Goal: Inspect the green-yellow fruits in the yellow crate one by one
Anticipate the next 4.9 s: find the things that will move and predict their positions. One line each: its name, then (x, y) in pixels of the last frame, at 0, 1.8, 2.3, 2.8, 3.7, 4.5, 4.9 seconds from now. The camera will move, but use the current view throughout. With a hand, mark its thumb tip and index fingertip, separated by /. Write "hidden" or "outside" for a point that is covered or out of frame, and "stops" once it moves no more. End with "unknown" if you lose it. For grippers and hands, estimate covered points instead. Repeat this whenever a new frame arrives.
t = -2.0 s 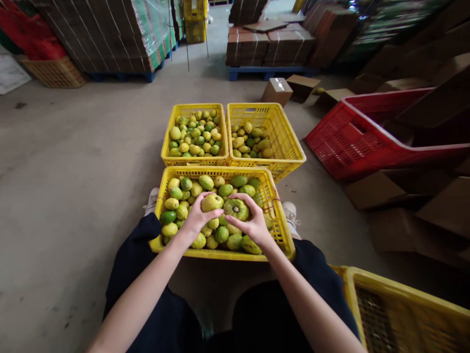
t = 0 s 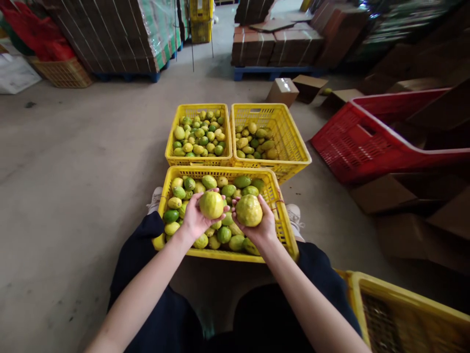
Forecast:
bumpy green-yellow lemon: (249, 211) (240, 244) (281, 143) hidden hidden hidden hidden
large yellow-green lemon: hidden hidden hidden hidden (255, 237) (270, 261) (257, 267)
left hand: (206, 191)/(216, 189) (181, 220)/(185, 222) (183, 227)/(186, 228) (192, 243)/(191, 238) (189, 249)/(189, 243) (163, 237)/(161, 234) (175, 225)/(171, 216)
right hand: (256, 192)/(240, 197) (242, 226)/(240, 232) (297, 135)/(282, 141) (244, 230)/(245, 218) (243, 235)/(253, 234) (273, 245)/(265, 244) (256, 246)/(249, 248)

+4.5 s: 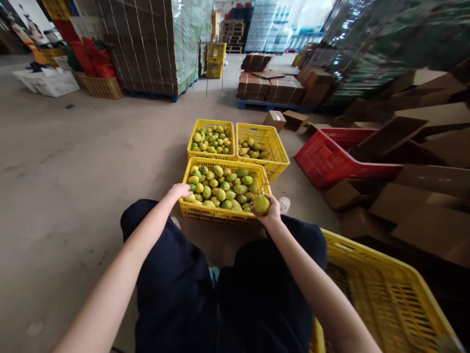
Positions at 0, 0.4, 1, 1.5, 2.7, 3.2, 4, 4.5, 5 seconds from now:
large yellow-green lemon: (261, 205) (253, 200) (246, 205) (246, 175) (253, 173) (240, 178) (243, 180) stops
dark green lemon: hidden hidden hidden (221, 167) (240, 164) (231, 167) (218, 171) stops
left hand: (191, 195)/(188, 195) (197, 193)/(194, 188) (199, 195)/(197, 186) (227, 174)/(221, 161) (237, 166)/(235, 157) unknown
right hand: (263, 195)/(258, 196) (253, 189)/(250, 191) (244, 192)/(242, 194) (247, 162)/(241, 165) (256, 160)/(253, 163) (242, 166)/(239, 169) (246, 173)/(246, 173) stops

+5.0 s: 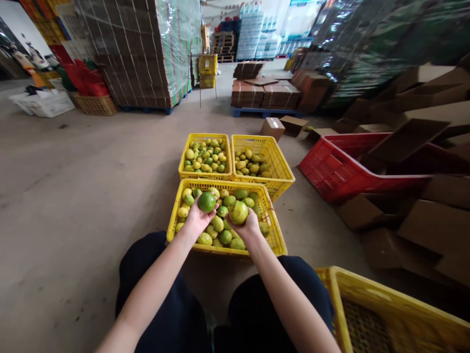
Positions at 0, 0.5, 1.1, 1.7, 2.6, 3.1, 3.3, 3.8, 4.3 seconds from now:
large yellow-green lemon: (239, 213) (236, 213) (235, 206) (243, 197) (234, 199) stops
dark green lemon: (206, 202) (210, 205) (212, 202) (215, 198) stops
left hand: (202, 195)/(211, 192) (207, 194)/(215, 197) (205, 196)/(216, 196) (226, 207)/(214, 190) (218, 203)/(212, 187) (212, 194)/(209, 190) (221, 202)/(217, 195) (215, 197)/(212, 192) (210, 192)/(210, 191)
right hand: (242, 206)/(240, 204) (240, 205)/(236, 204) (241, 201)/(233, 198) (235, 197)/(247, 191) (231, 208)/(239, 193) (239, 197)/(240, 193) (232, 203)/(233, 195) (241, 199)/(239, 195) (241, 198)/(237, 196)

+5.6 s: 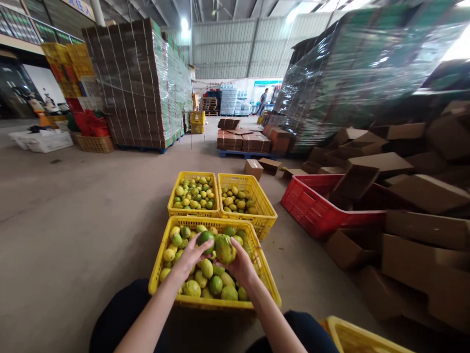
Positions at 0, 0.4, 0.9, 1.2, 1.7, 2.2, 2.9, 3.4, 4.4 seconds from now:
large yellow-green lemon: (224, 248) (235, 248) (240, 247) (236, 245) (221, 243) (216, 236) (228, 234) (226, 239) (228, 243)
dark green lemon: (206, 242) (212, 244) (214, 240) (209, 239) (198, 239) (192, 236) (196, 233) (197, 238) (197, 241)
left hand: (213, 239)/(208, 233) (208, 232)/(216, 235) (208, 233)/(218, 231) (203, 231)/(215, 234) (195, 229)/(198, 234) (200, 242)/(191, 229) (192, 224)/(199, 224) (192, 224)/(201, 223) (192, 226)/(194, 224)
right hand: (227, 238)/(221, 243) (237, 237)/(233, 236) (241, 235)/(236, 239) (234, 235)/(231, 240) (221, 232)/(221, 235) (209, 238)/(220, 228) (233, 227)/(227, 226) (229, 224)/(220, 227) (234, 228)/(230, 226)

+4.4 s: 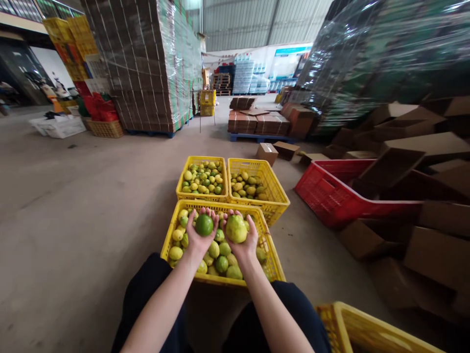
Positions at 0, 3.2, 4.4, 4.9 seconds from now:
large yellow-green lemon: hidden hidden (242, 222) (259, 234)
left hand: (199, 211)/(201, 209) (188, 245)/(187, 240) (181, 234)/(180, 231) (186, 227)/(182, 221)

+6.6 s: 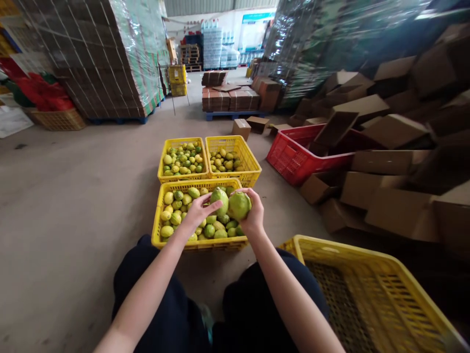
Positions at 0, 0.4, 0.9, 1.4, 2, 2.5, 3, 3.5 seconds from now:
large yellow-green lemon: (239, 206) (235, 202) (216, 184) (216, 184) (218, 181) (215, 188) (219, 189) (220, 188)
light green lemon: (219, 202) (216, 200) (195, 186) (195, 185) (196, 186) (192, 187) (194, 187) hidden
left hand: (224, 202)/(221, 195) (214, 192)/(218, 195) (192, 174)/(198, 178) (187, 172)/(192, 167) (189, 176)/(194, 171) (187, 174)/(191, 172) (190, 178)/(192, 174) unknown
right hand: (247, 188)/(240, 192) (232, 192)/(235, 192) (221, 172)/(216, 175) (220, 169)/(218, 174) (224, 167)/(219, 172) (221, 174)/(217, 177) (219, 176)/(219, 178) (222, 176)/(221, 176)

